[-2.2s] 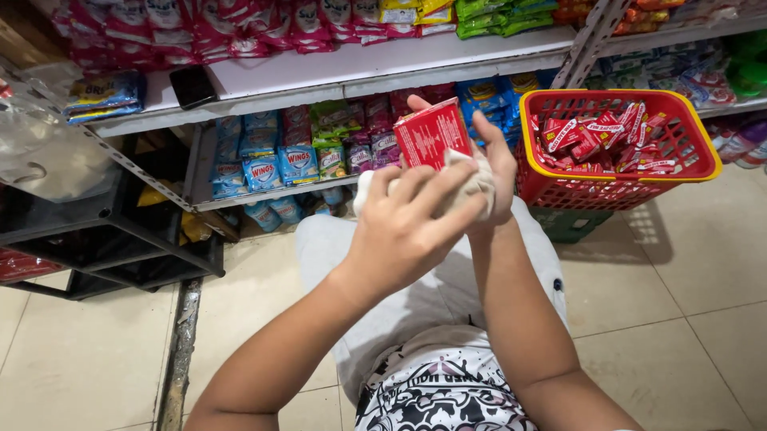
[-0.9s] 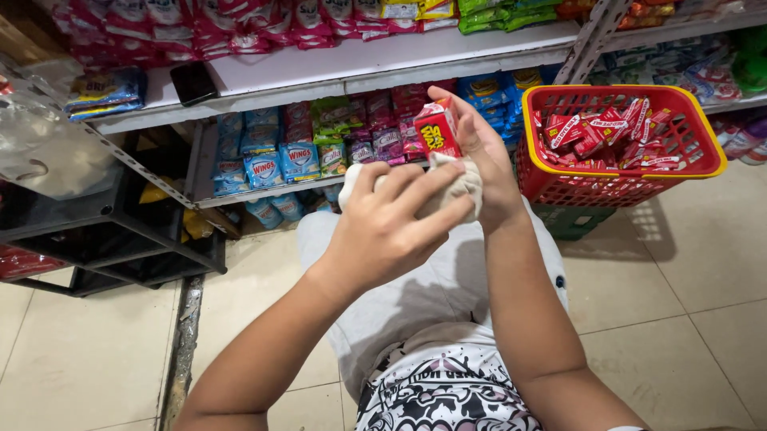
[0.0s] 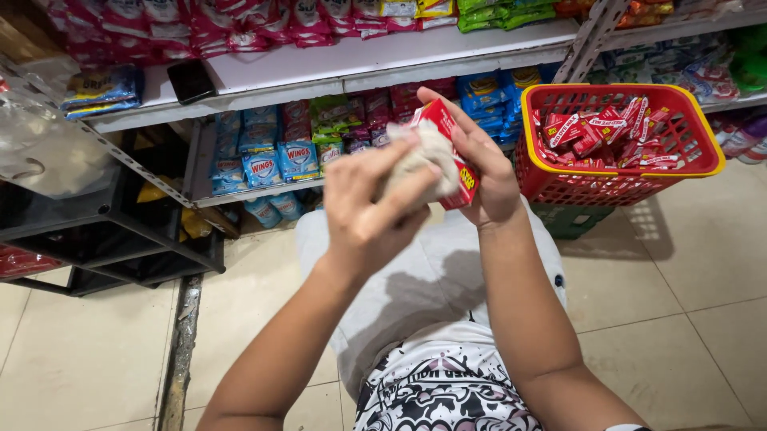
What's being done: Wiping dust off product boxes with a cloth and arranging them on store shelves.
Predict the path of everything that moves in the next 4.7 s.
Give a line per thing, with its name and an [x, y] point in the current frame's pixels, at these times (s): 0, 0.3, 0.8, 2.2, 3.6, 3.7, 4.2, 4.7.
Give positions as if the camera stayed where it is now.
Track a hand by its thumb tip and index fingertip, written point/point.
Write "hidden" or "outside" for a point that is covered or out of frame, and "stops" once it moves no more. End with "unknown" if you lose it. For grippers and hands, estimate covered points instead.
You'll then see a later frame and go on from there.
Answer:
red floor wax box: [448, 150] [439, 132] [449, 125] [457, 124] [453, 116] [462, 149] [445, 114] [443, 112]
off-white wiping cloth: [422, 165] [427, 168] [433, 160] [429, 131] [448, 143] [433, 112] [463, 155] [464, 152]
left hand: [424, 194]/[434, 171] [429, 193]/[439, 176] [434, 190]/[443, 158] [436, 161]/[449, 126] [453, 174]/[471, 141] [438, 139]/[447, 104] [478, 180]/[481, 150] [482, 181]/[479, 154]
right hand: [451, 135]/[424, 93] [450, 128]/[431, 83] [471, 108]/[449, 77] [486, 102]/[454, 80] [484, 95]/[448, 79] [472, 112]/[442, 90] [483, 108]/[455, 71] [480, 108]/[451, 69]

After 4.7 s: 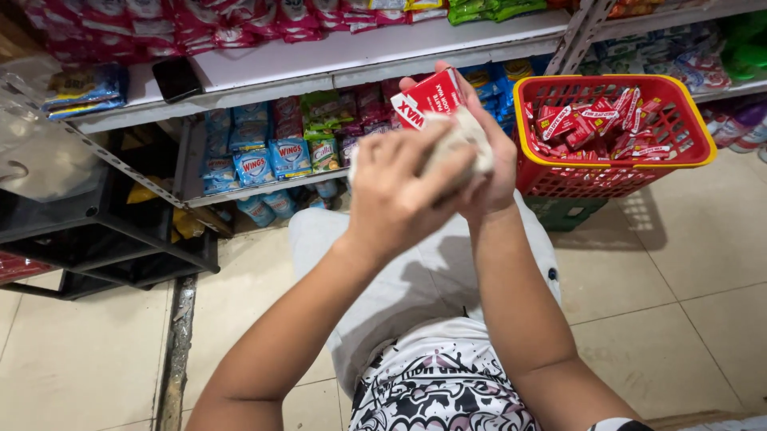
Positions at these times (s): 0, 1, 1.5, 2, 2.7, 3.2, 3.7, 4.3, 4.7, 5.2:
red floor wax box: [434, 105] [447, 122] [445, 120] [447, 122] [445, 117] [429, 112] [408, 105] [450, 141] [438, 129] [445, 141]
off-white wiping cloth: [455, 146] [398, 123] [399, 120] [392, 123] [422, 155] [431, 151] [424, 136] [414, 119] [399, 145] [405, 144]
left hand: [474, 174]/[470, 147] [419, 132]/[407, 116] [420, 132]/[409, 118] [410, 129]/[393, 124] [440, 170]/[435, 156] [452, 172]/[445, 153] [442, 146]/[431, 133] [436, 126]/[421, 109] [414, 154]/[402, 141] [430, 156]/[417, 145]
right hand: [471, 101]/[441, 62] [471, 107]/[444, 61] [467, 105]/[438, 62] [473, 103]/[437, 64] [476, 99]/[442, 61] [462, 106]/[429, 71] [445, 118]/[410, 79] [456, 108]/[419, 75] [455, 131]/[438, 66] [456, 124]/[446, 70]

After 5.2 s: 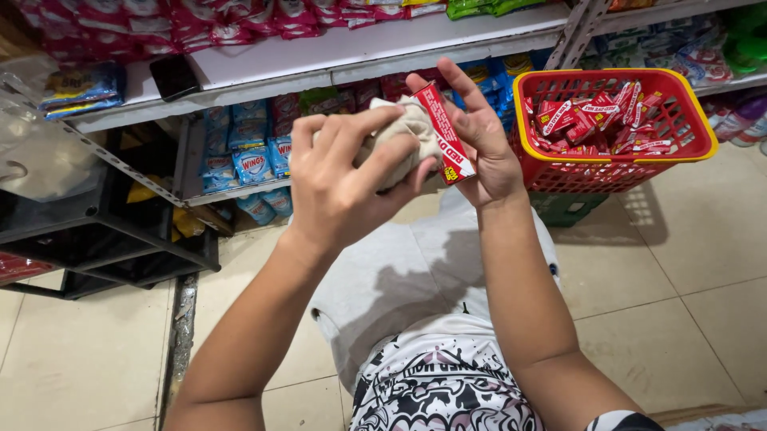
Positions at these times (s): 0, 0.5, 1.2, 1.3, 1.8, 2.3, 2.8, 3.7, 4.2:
off-white wiping cloth: [403, 138] [422, 155] [409, 150] [399, 136] [400, 147] [424, 172] [422, 174] [394, 128] [397, 127]
left hand: [428, 150]/[415, 138] [441, 168]/[438, 158] [433, 161]/[418, 154] [414, 143]/[403, 133] [421, 150]/[402, 144] [445, 183]/[430, 179] [446, 188]/[437, 183] [412, 130]/[393, 119] [417, 134]/[396, 120]
right hand: [454, 117]/[444, 62] [456, 116]/[445, 64] [453, 120]/[442, 63] [453, 119]/[441, 65] [448, 124]/[438, 67] [445, 127]/[429, 71] [444, 125]/[427, 75] [434, 124]/[421, 74] [433, 129]/[416, 77]

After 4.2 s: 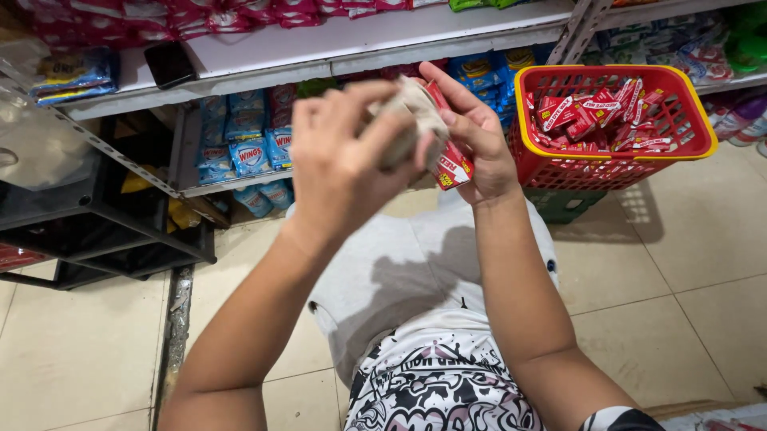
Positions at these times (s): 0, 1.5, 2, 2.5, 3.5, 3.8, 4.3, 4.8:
red floor wax box: [448, 141] [449, 144] [452, 142] [448, 128] [442, 126] stops
off-white wiping cloth: [407, 119] [408, 131] [411, 127] [391, 135] [414, 166] [422, 171] [420, 176] [405, 152]
left hand: [427, 126]/[407, 111] [427, 138]/[412, 131] [427, 129]/[414, 123] [405, 144]/[392, 132] [437, 176]/[423, 168] [445, 184]/[431, 172] [441, 187]/[427, 178] [424, 160]/[409, 145]
right hand: [442, 122]/[427, 68] [442, 122]/[424, 74] [443, 119]/[426, 70] [461, 112]/[447, 60] [449, 113]/[440, 60] [445, 115]/[436, 63] [444, 112]/[443, 56] [462, 116]/[430, 61]

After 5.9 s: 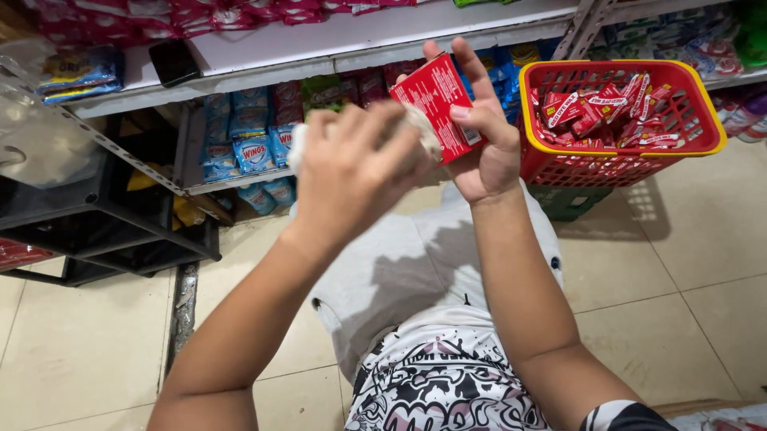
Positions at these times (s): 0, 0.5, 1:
left hand: [424, 146]/[407, 131] [432, 161]/[420, 140] [434, 166]/[429, 151]
right hand: [456, 121]/[457, 42] [477, 83]/[451, 48] [469, 101]/[432, 53]

